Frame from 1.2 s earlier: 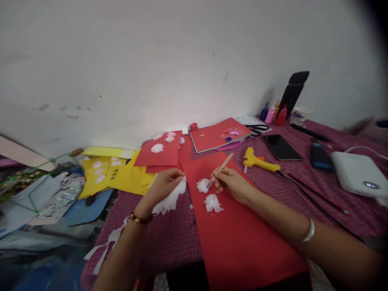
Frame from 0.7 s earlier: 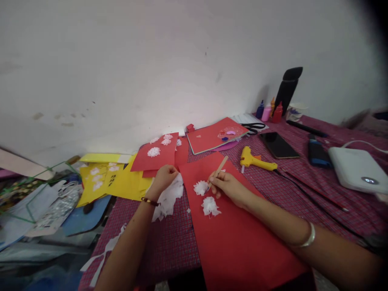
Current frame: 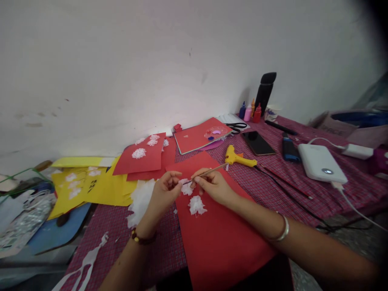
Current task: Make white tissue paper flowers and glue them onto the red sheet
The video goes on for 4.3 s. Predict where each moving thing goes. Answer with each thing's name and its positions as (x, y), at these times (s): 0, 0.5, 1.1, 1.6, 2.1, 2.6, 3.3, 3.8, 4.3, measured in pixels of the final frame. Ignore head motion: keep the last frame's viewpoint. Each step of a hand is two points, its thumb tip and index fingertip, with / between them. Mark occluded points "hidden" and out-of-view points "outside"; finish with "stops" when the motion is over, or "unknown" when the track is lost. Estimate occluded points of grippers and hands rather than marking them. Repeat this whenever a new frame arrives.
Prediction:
thin wooden-coloured craft stick: (207, 172) (207, 171) (212, 168) (206, 172) (212, 179) (206, 190) (212, 174) (212, 175) (219, 178)
small white tissue square: (184, 183) (183, 181) (193, 184) (196, 189) (199, 203) (197, 208) hidden hidden hidden
left hand: (182, 183)/(181, 176) (184, 180)/(180, 181) (191, 187)/(190, 187) (192, 192)/(194, 187) (200, 206)/(201, 206) (200, 203)/(199, 202) (192, 201)/(197, 199) (139, 182)/(137, 185) (175, 180)/(172, 168)
right hand: (195, 178)/(193, 181) (196, 176)/(194, 179) (196, 174)/(198, 182) (199, 174)/(199, 183) (202, 190)/(202, 194) (201, 201)/(199, 206) (204, 183)/(203, 187) (202, 182)/(201, 187) (204, 181)/(198, 183)

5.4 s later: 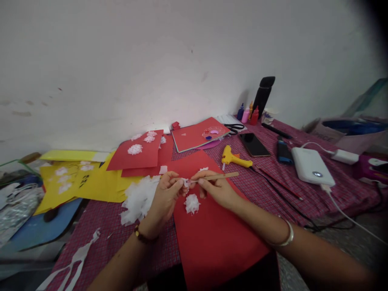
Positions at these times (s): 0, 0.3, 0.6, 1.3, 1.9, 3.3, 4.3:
thin wooden-coloured craft stick: (215, 177) (213, 176) (212, 172) (209, 174) (203, 178) (207, 173) (213, 173)
small white tissue square: (184, 183) (188, 183) (192, 185) (191, 190) (197, 205) hidden hidden
small white tissue square: (163, 170) (163, 170) (163, 170) (163, 170) (163, 170) (163, 170) (186, 180)
left hand: (184, 181)/(178, 178) (188, 183)/(187, 185) (193, 188)/(192, 180) (193, 193)/(193, 181) (192, 213)/(195, 210) (175, 187)/(178, 185) (188, 180)/(188, 182)
right hand: (199, 180)/(193, 181) (198, 178)/(192, 182) (199, 175)/(195, 180) (195, 184)/(198, 189) (196, 189)/(199, 198) (195, 180)/(196, 188) (199, 176)/(193, 177)

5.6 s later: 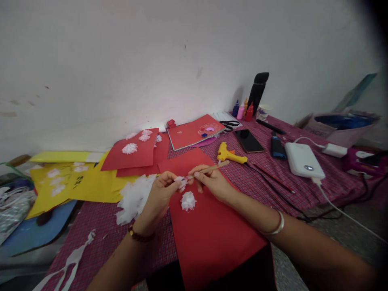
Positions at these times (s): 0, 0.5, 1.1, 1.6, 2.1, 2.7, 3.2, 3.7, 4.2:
thin wooden-coloured craft stick: (209, 170) (209, 169) (208, 172) (205, 170) (205, 170) (204, 170) (204, 168) (200, 170) (198, 173)
small white tissue square: (181, 181) (181, 181) (183, 183) (185, 184) (188, 184) (189, 185) (188, 188) (190, 196) (190, 199)
left hand: (184, 182)/(179, 183) (182, 180)/(177, 170) (184, 181)/(181, 182) (187, 184)/(185, 185) (188, 185)/(187, 184) (189, 186)/(189, 185) (183, 179)/(187, 181) (187, 185)/(187, 190) (188, 189)/(188, 194)
right hand: (194, 173)/(189, 175) (195, 172)/(190, 174) (191, 178)/(187, 179) (193, 176)/(189, 177) (194, 174)/(193, 178) (193, 176)/(194, 179) (192, 176)/(192, 183) (191, 179)/(193, 187) (189, 186)/(192, 193)

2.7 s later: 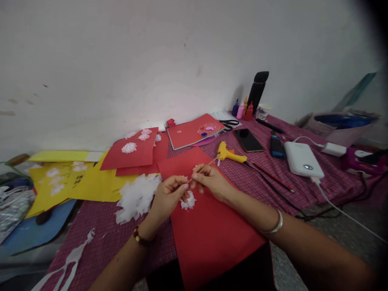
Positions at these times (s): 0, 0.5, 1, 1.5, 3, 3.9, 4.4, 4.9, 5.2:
thin wooden-coloured craft stick: (204, 169) (204, 167) (199, 169) (197, 172) (200, 171) (194, 183) (195, 181) (191, 192) (198, 172)
small white tissue square: (188, 184) (187, 187) (190, 195) (189, 198) (192, 199) (190, 206) stops
left hand: (189, 185)/(189, 184) (183, 178)/(186, 181) (186, 184)/(186, 189) (188, 188)/(188, 193) (187, 200)/(189, 200) (190, 198)/(191, 197) (191, 197)/(192, 197) (190, 199)/(189, 199) (184, 190)/(184, 195)
right hand: (193, 175)/(193, 178) (192, 175)/(192, 182) (190, 178)/(193, 186) (189, 185)/(192, 192) (190, 184)/(195, 190) (187, 198)/(191, 203) (188, 196)/(192, 200) (187, 201)/(191, 206) (191, 181)/(193, 187)

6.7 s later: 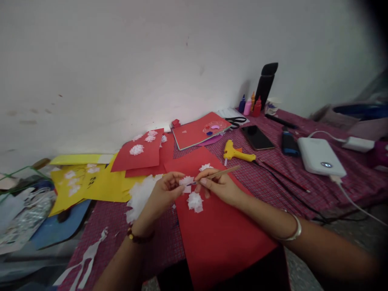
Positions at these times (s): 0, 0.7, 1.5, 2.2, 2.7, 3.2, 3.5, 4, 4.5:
thin wooden-coloured craft stick: (218, 175) (216, 172) (213, 171) (208, 166) (208, 171) (201, 186) (201, 187) (198, 186) (206, 172)
small white tissue square: (186, 182) (187, 184) (190, 186) (196, 188) (197, 197) (195, 205) (195, 206) (194, 206) (196, 202)
left hand: (186, 187)/(185, 179) (183, 183)/(181, 174) (192, 189)/(188, 192) (194, 193)/(194, 194) (199, 201)/(200, 202) (197, 197)/(194, 200) stops
right hand: (200, 180)/(196, 182) (200, 178)/(196, 180) (198, 181)/(195, 181) (198, 178)/(195, 183) (197, 184)/(198, 189) (196, 201)/(194, 206) (195, 202)/(194, 207) (192, 201)/(195, 206) (197, 180)/(201, 184)

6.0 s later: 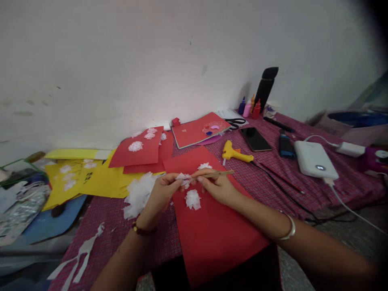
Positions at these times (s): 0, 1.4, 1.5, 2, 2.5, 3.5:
thin wooden-coloured craft stick: (212, 175) (214, 174) (212, 172) (203, 166) (206, 173) (204, 187)
small white tissue square: (182, 178) (188, 183) (188, 181) (187, 181) (197, 195) (193, 204)
left hand: (185, 181)/(188, 180) (187, 182)/(188, 183) (187, 182)/(188, 182) (184, 181)/(186, 185) (195, 208)/(198, 208) (192, 198)/(196, 201)
right hand: (199, 178)/(192, 177) (196, 184)/(192, 181) (196, 179)/(192, 181) (191, 172)/(191, 176) (198, 178)/(200, 185) (197, 198)/(195, 203)

